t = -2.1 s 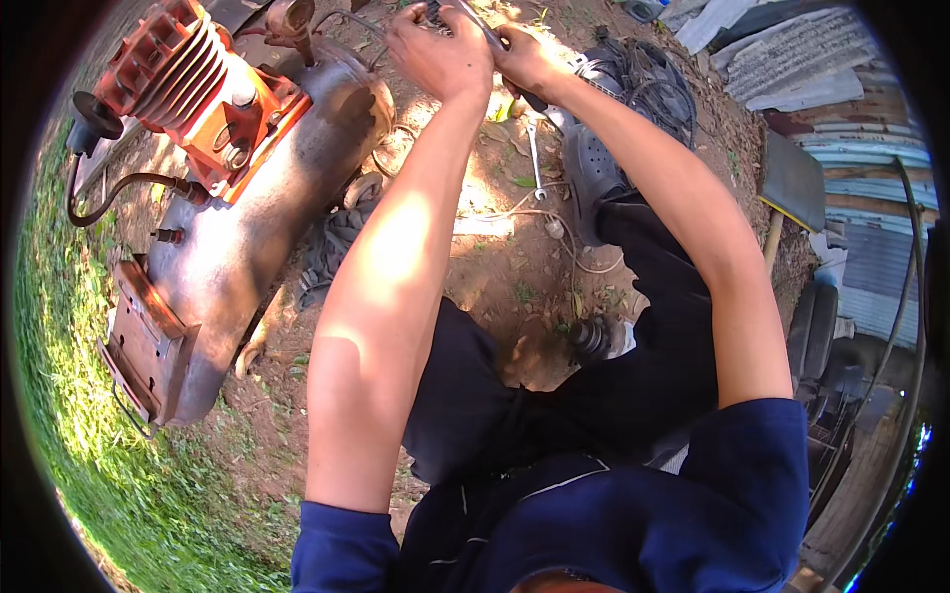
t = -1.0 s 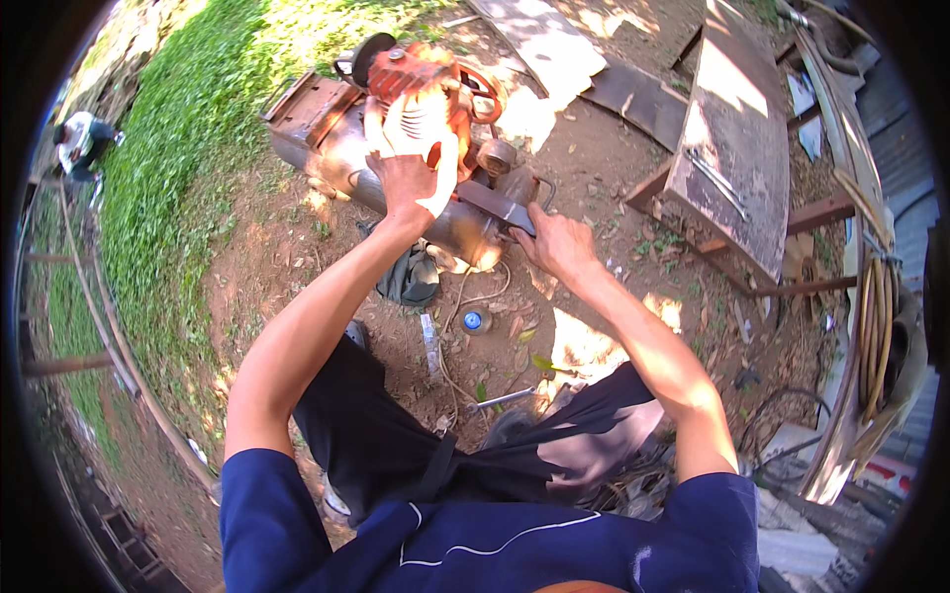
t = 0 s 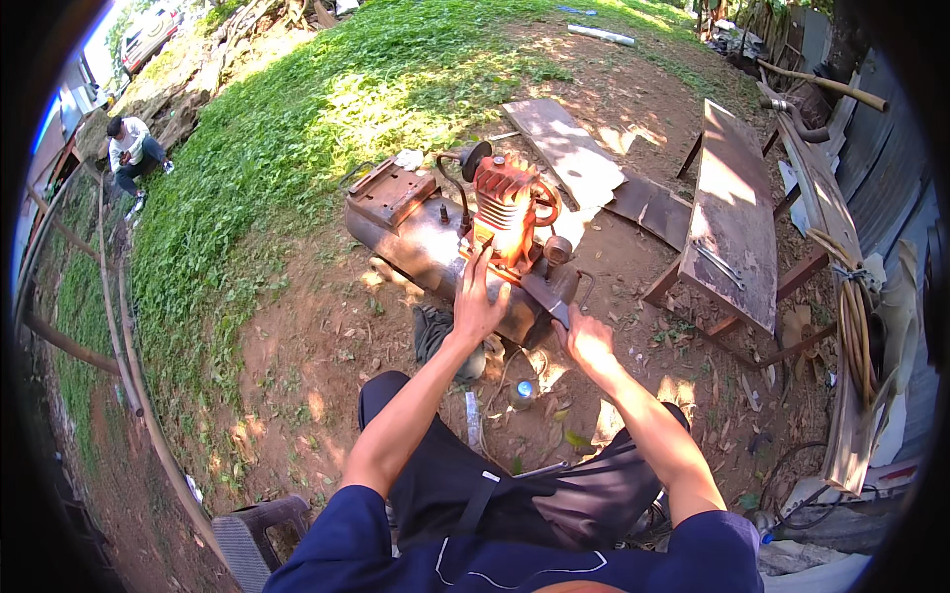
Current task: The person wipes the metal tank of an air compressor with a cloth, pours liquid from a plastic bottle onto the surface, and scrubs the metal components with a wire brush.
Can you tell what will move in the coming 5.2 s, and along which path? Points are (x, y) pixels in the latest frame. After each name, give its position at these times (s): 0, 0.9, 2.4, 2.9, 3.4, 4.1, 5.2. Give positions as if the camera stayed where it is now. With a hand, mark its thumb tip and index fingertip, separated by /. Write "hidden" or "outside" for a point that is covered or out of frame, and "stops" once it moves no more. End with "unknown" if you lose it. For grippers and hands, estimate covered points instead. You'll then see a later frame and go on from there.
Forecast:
wire brush: (555, 307) (546, 316) (557, 326) (595, 408) (563, 426) stops
dark green cloth: (439, 338) (439, 338) (439, 338) (471, 341) (450, 351) (462, 367) (492, 352)
left hand: (505, 287)/(485, 249) (499, 321)/(490, 295) (466, 319)/(462, 301) (475, 355)/(444, 334) (436, 318)/(429, 321) (428, 296)/(431, 296) (483, 297)/(475, 290)
right hand: (557, 322)/(575, 316) (552, 332)/(570, 321) (556, 338)/(577, 331) (589, 400)/(599, 412) (569, 423)/(569, 420) (492, 327)/(488, 324) (527, 304)/(532, 297)

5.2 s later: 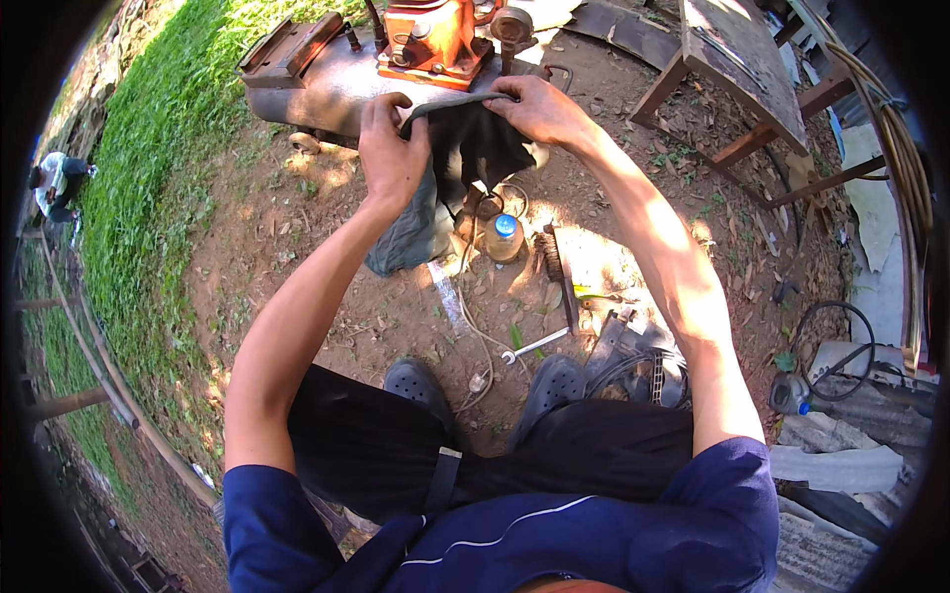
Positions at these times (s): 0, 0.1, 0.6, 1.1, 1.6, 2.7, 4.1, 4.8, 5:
dark green cloth: (442, 170) (460, 179) (437, 165) (431, 159) (417, 202) (446, 196) (441, 161) (440, 172) (468, 188)
left hand: (417, 107)/(403, 100) (462, 138)/(443, 121) (502, 137)/(485, 109) (515, 131)/(499, 97) (474, 160)/(456, 142) (471, 145)/(470, 118) (515, 118)/(499, 90) (499, 131)/(474, 91) (496, 111)/(476, 81)
right hand: (483, 104)/(490, 100) (478, 102)/(481, 100) (513, 70)/(521, 69) (550, 47)/(560, 56) (546, 47)/(558, 56) (547, 48)/(562, 58) (551, 44)/(562, 55) (546, 48)/(561, 56) (543, 48)/(559, 56)

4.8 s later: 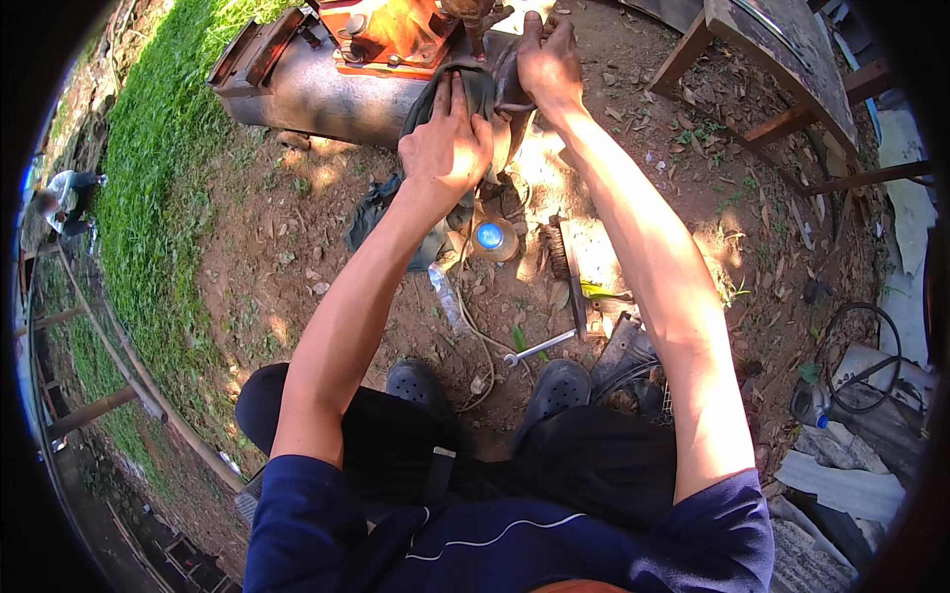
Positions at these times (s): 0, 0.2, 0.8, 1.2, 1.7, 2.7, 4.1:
dark green cloth: (413, 178) (446, 193) (410, 159) (409, 149) (433, 187) (440, 184) (450, 186)
left hand: (479, 121)/(448, 76) (472, 99)/(449, 63) (528, 124)/(477, 59) (525, 118)/(458, 26) (521, 119)/(458, 21) (544, 128)/(472, 21) (483, 101)/(479, 80)
right hand: (529, 15)/(554, 22) (526, 15)/(552, 22) (534, 13)/(557, 22) (535, 14)/(564, 21) stops

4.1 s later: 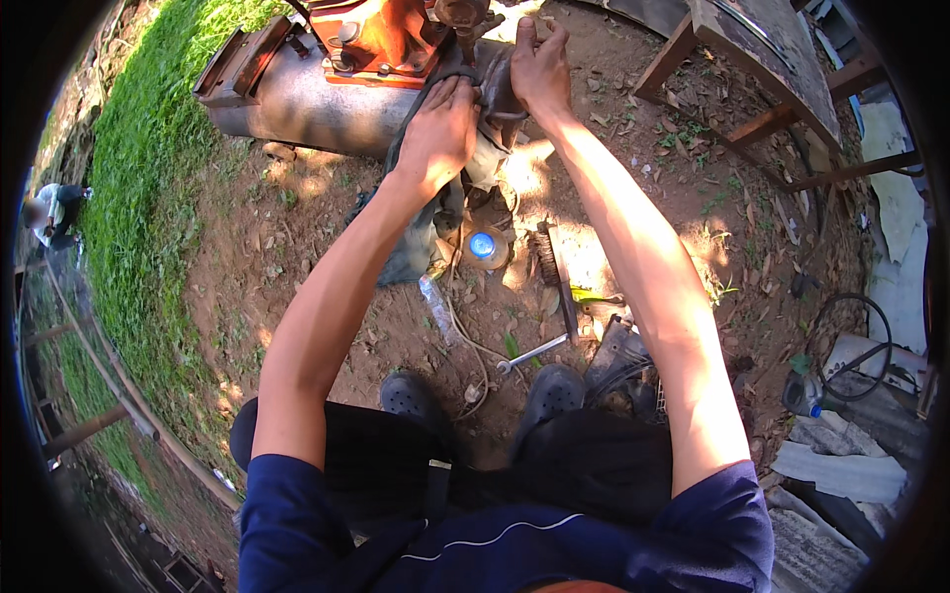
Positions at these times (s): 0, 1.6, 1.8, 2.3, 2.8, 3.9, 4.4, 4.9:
dark green cloth: (442, 196) (396, 202) (401, 180) (415, 177) (380, 206) (399, 242) (434, 220) (441, 229)
left hand: (474, 110)/(470, 89) (471, 133)/(469, 114) (484, 94)/(480, 78) (369, 117)/(397, 104) (307, 119)/(347, 102) (386, 156)/(375, 135) (438, 74)/(433, 55) (481, 108)/(470, 70)
right hand: (522, 22)/(554, 27) (527, 24)/(554, 34) (529, 23)/(559, 29) (523, 23)/(558, 26) (399, 129)/(381, 135) (382, 112)/(375, 133) (541, 46)/(540, 51) (513, 49)/(530, 40)

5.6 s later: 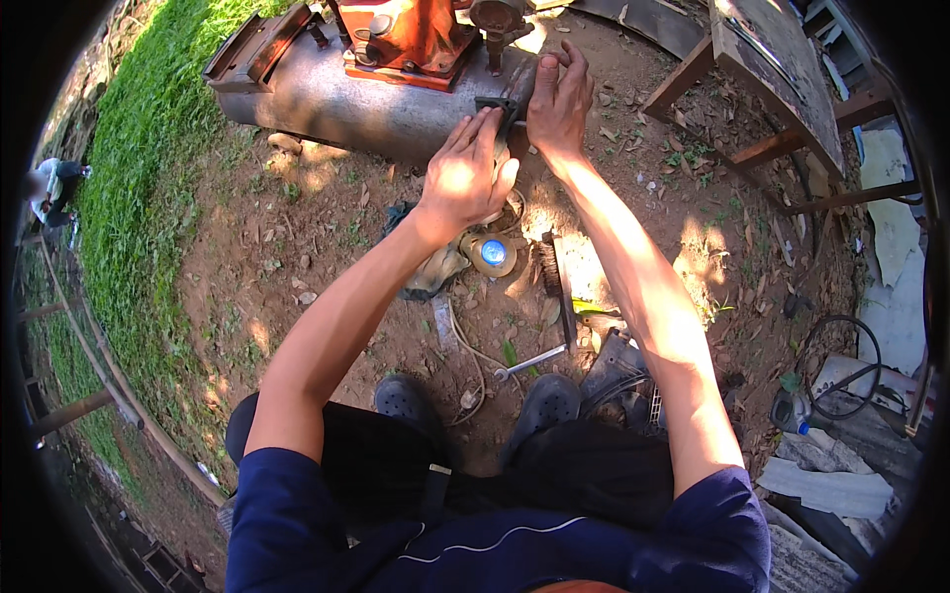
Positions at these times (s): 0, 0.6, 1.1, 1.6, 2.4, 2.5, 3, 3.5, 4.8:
dark green cloth: (445, 252) (449, 246) (450, 234) (427, 238) (415, 216) (387, 194) (416, 196) (403, 200) (413, 206)
left hand: (512, 158)/(498, 110) (529, 135)/(487, 81) (539, 165)/(480, 65) (412, 164)/(411, 150) (378, 101)/(356, 91) (404, 104)/(384, 89) (480, 134)/(468, 106) (447, 115)/(425, 98) (349, 110)/(344, 112)
right hand: (542, 60)/(566, 45) (543, 55)/(566, 41) (540, 70)/(559, 50) (552, 65)/(552, 55) (520, 58)/(536, 45) (532, 59)/(544, 48) (540, 56)/(547, 46) (539, 57)/(552, 44) (519, 67)/(542, 46)

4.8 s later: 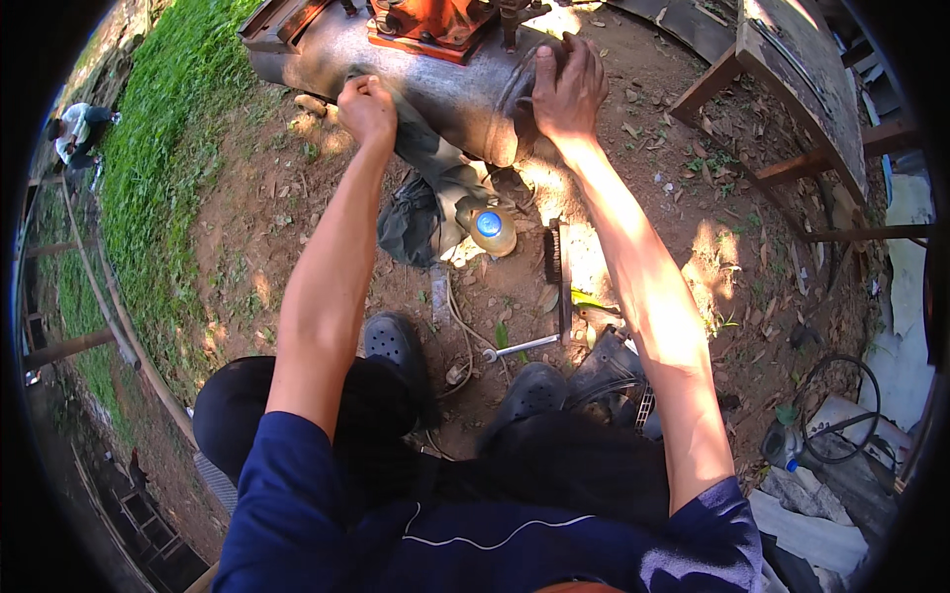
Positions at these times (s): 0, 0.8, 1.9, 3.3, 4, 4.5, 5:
dark green cloth: (427, 175) (483, 186) (444, 181) (493, 177) (463, 180) stops
left hand: (377, 77)/(373, 79) (517, 102)/(520, 92) (417, 112)/(432, 101) (418, 75)/(397, 70) outside (396, 5)/outside (397, 9)/(402, 2)
right hand: (540, 48)/(568, 32) (631, 72)/(626, 60) (550, 136)/(550, 130) (556, 65)/(565, 57) (540, 78)/(546, 61) (532, 66)/(520, 42) (525, 63)/(518, 40)

